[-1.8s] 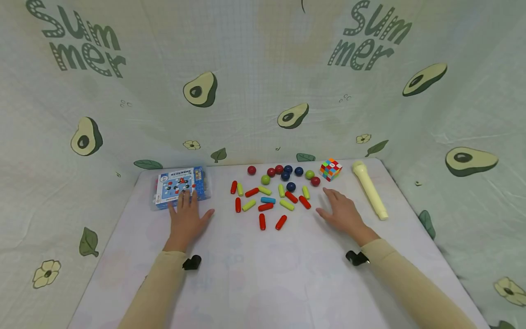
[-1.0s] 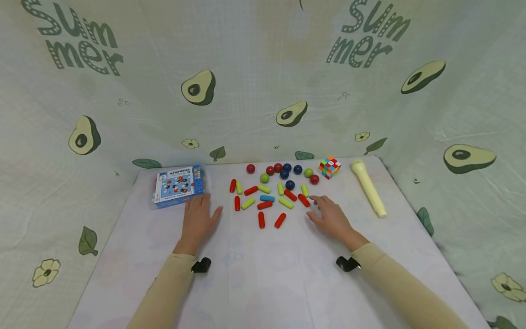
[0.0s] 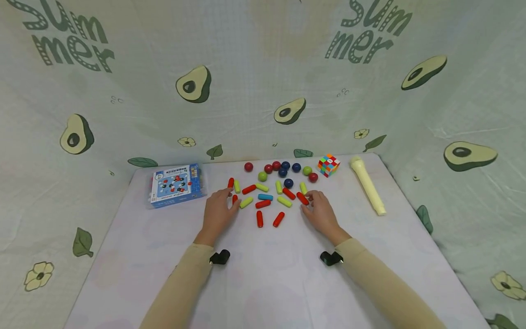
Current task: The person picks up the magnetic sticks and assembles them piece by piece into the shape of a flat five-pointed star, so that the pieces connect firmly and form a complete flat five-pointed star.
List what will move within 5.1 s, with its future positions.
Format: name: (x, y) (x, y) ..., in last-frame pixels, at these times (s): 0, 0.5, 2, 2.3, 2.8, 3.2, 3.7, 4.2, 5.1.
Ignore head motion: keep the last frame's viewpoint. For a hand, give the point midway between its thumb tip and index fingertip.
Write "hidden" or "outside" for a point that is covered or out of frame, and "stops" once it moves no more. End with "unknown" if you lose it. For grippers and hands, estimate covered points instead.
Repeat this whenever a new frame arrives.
red magnetic stick: (302, 198) (303, 199) (304, 210) (305, 211) (305, 210) (304, 211) (301, 217) (297, 225) (298, 230)
green magnetic ball: (262, 176) (262, 176) (264, 176) (263, 176) (263, 174) (265, 178) (266, 187) (273, 203) (287, 215)
left hand: (236, 197) (248, 186) (264, 176) (265, 175) (265, 176) (267, 179) (268, 189) (276, 205) (292, 218)
right hand: (306, 203) (305, 202) (304, 213) (304, 213) (304, 213) (303, 213) (300, 219) (296, 228) (298, 234)

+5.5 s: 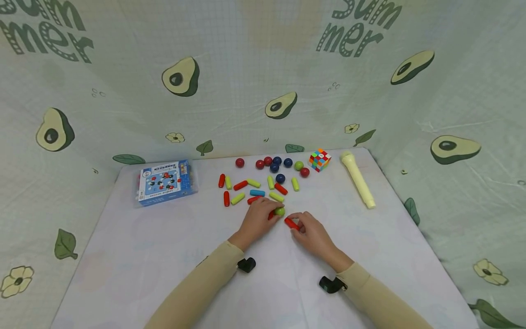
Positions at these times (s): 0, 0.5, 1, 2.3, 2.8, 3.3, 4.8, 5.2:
red magnetic stick: (292, 224) (290, 219) (291, 219) (297, 214) (296, 215) (293, 215) (286, 210) (287, 211)
left hand: (284, 213) (285, 213) (285, 213) (275, 212) (274, 215) (276, 214) (273, 211) (273, 209)
right hand: (292, 227) (292, 222) (291, 222) (297, 215) (296, 216) (293, 217) (286, 212) (287, 212)

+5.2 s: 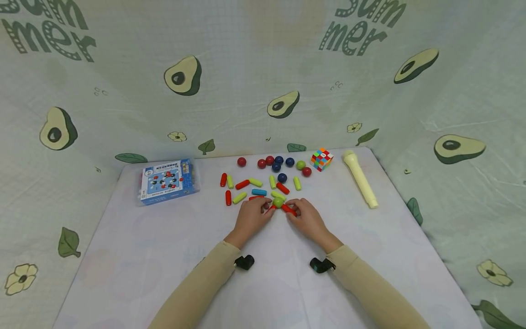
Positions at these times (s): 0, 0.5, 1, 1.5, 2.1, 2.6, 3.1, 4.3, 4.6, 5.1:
dark blue magnetic ball: (282, 178) (282, 178) (282, 178) (282, 177) (287, 179) (293, 186) (298, 204) (296, 216) stops
right hand: (289, 211) (293, 203) (292, 186) (284, 177) (286, 180) (294, 188) (299, 206) (298, 219) (297, 219) (290, 214)

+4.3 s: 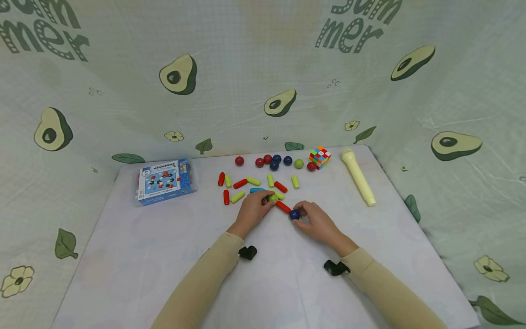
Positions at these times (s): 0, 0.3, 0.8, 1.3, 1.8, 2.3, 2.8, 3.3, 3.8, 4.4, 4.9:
red magnetic ball: (239, 161) (239, 161) (239, 161) (239, 161) (239, 161) (239, 161) (239, 161) (241, 164) (241, 167) (244, 170) (251, 177)
left hand: (276, 200) (276, 200) (276, 200) (272, 199) (252, 184) (235, 169) (237, 160) (241, 164) (242, 167) (246, 171) (253, 178)

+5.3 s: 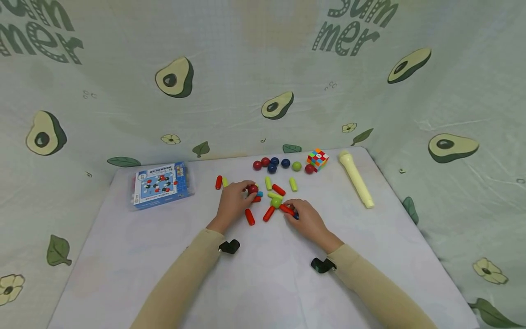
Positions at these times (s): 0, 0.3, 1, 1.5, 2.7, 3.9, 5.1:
red magnetic ball: (253, 189) (257, 195) (259, 206) (259, 210) (259, 211) stops
left hand: (256, 190) (259, 196) (263, 208) (262, 213) (262, 214) (265, 216) (252, 222)
right hand: (286, 212) (287, 209) (287, 205) (288, 205) (269, 209) (296, 213) (295, 213)

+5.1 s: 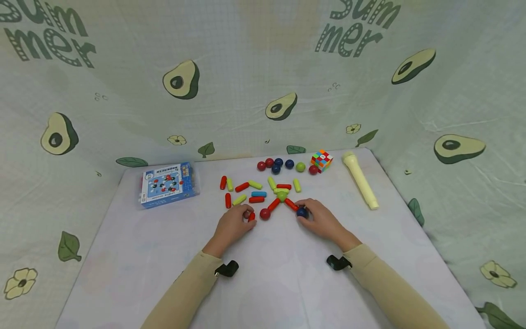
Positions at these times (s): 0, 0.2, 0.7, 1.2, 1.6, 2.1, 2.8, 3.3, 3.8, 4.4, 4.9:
red magnetic stick: (251, 217) (252, 218) (256, 222) (261, 227) (259, 233) (259, 232) (263, 230) stops
left hand: (256, 221) (255, 222) (259, 225) (263, 226) (267, 219) (265, 219) stops

